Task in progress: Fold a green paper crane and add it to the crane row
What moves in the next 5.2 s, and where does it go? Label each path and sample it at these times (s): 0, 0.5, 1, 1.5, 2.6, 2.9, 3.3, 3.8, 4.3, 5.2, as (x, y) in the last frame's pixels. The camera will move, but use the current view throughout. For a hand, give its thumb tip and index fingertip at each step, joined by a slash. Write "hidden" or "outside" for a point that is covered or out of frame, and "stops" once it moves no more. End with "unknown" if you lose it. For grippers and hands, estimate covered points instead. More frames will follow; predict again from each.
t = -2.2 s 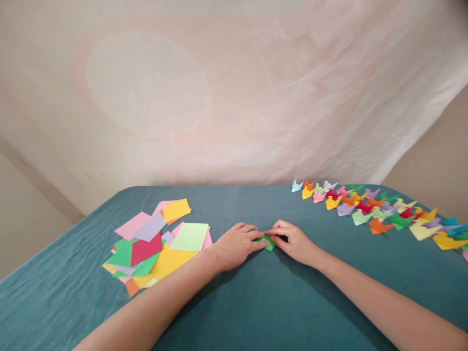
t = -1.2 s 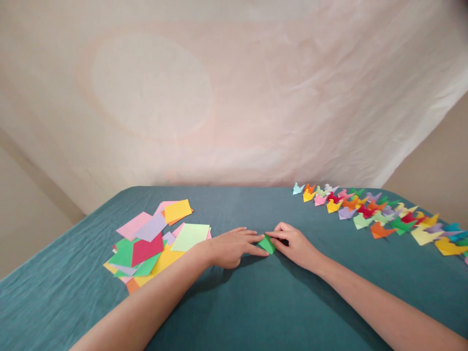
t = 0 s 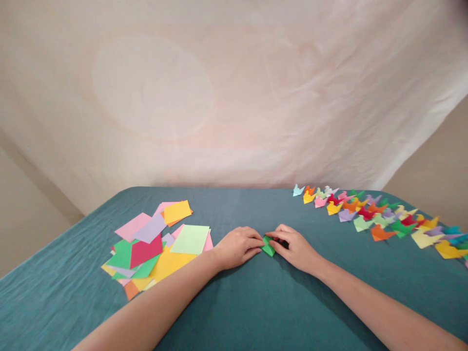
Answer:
left hand: (261, 250)/(269, 249) (262, 248)/(267, 249) (262, 251)/(267, 250) (264, 254)/(271, 248) (266, 252)/(259, 242) (264, 250)/(258, 246) (262, 246)/(260, 247) (264, 239)/(264, 242) (265, 240)/(264, 243) (265, 241)/(267, 238)
right hand: (272, 243)/(264, 237) (272, 242)/(265, 239) (269, 246)/(264, 239) (274, 238)/(267, 239) (270, 246)/(266, 238) (271, 248)/(266, 239) (271, 245)/(268, 239) (273, 242)/(271, 239) (272, 240)/(272, 244) (272, 240)/(272, 244)

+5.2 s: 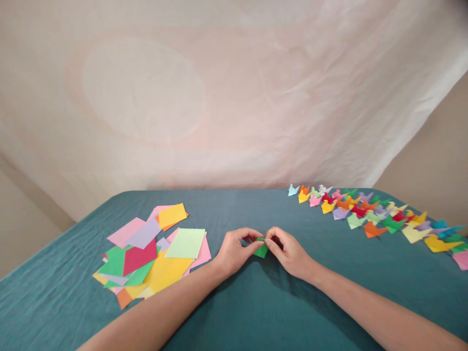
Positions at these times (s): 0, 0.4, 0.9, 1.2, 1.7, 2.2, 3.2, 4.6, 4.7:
left hand: (261, 242)/(263, 239) (262, 243)/(263, 238) (262, 241)/(263, 242) (263, 241)/(263, 242) (261, 239)/(260, 240) (263, 240)/(262, 242) (260, 242)/(263, 241) (261, 260)/(271, 252) (262, 259)/(270, 252)

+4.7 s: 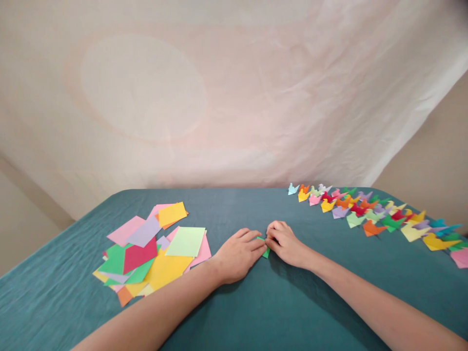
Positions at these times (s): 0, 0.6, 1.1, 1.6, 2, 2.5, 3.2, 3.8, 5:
left hand: (261, 257)/(270, 250) (260, 258)/(269, 250) (261, 258)/(269, 250) (260, 257)/(270, 249) (258, 257)/(270, 250) (257, 259)/(271, 250) (257, 259)/(271, 251) (259, 257)/(269, 250) (247, 251)/(255, 255)
right hand: (268, 240)/(270, 245) (268, 240)/(270, 245) (269, 240)/(270, 244) (268, 241)/(271, 244) (269, 241)/(271, 237) (271, 246)/(272, 239) (267, 260)/(269, 239) (278, 270)/(266, 243) (274, 268)/(265, 245)

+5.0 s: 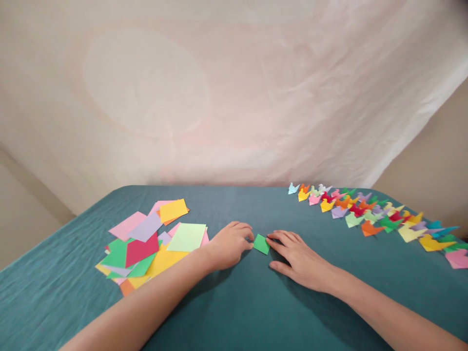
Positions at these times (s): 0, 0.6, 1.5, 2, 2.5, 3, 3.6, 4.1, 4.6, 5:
green folded origami paper: (261, 245) (262, 244) (266, 243) (267, 246) (269, 245) (269, 246) (270, 248) (271, 249) (271, 246) (271, 245)
left hand: (247, 248)/(255, 252) (250, 247)/(264, 241) (262, 242)/(263, 245) (262, 239)/(261, 251) (265, 247)/(264, 248) (263, 242)/(265, 251) (263, 244)/(264, 254) stops
right hand: (273, 265)/(265, 242) (271, 255)/(265, 243) (275, 245)/(274, 249) (276, 245)/(279, 255) (277, 243)/(281, 254) (277, 244)/(276, 242) (278, 244)/(276, 240) (278, 243)/(276, 239) (271, 260)/(272, 242) (272, 256)/(270, 243)

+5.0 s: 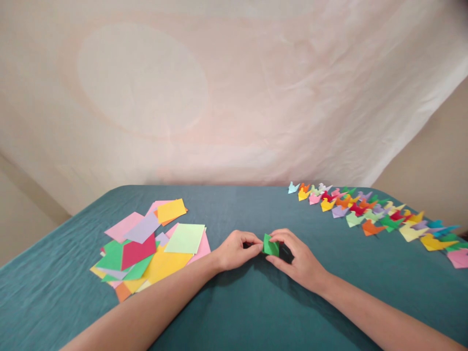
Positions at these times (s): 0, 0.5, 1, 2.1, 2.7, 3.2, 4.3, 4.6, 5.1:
left hand: (264, 247)/(265, 255) (265, 247)/(264, 253) (259, 239)/(261, 247) (257, 256)/(268, 251) (258, 251)/(262, 251) (260, 256)/(269, 248) (259, 261)/(268, 251) stops
right hand: (272, 258)/(270, 244) (272, 258)/(269, 244) (277, 251)/(267, 246) (274, 254)/(269, 253) (276, 245)/(273, 250) (276, 242)/(274, 247) (279, 253)/(265, 249) stops

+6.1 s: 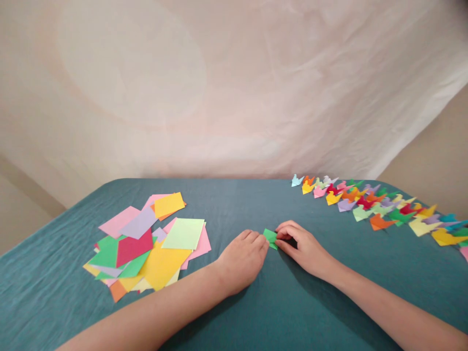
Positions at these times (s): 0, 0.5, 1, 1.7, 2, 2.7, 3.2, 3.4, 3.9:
right hand: (279, 241)/(279, 243) (278, 240)/(278, 243) (277, 239)/(277, 239) (280, 241)/(272, 240) (282, 244)/(268, 239) (282, 245)/(268, 238) (285, 249)/(270, 245) (289, 252)/(272, 246) (291, 251)/(272, 244)

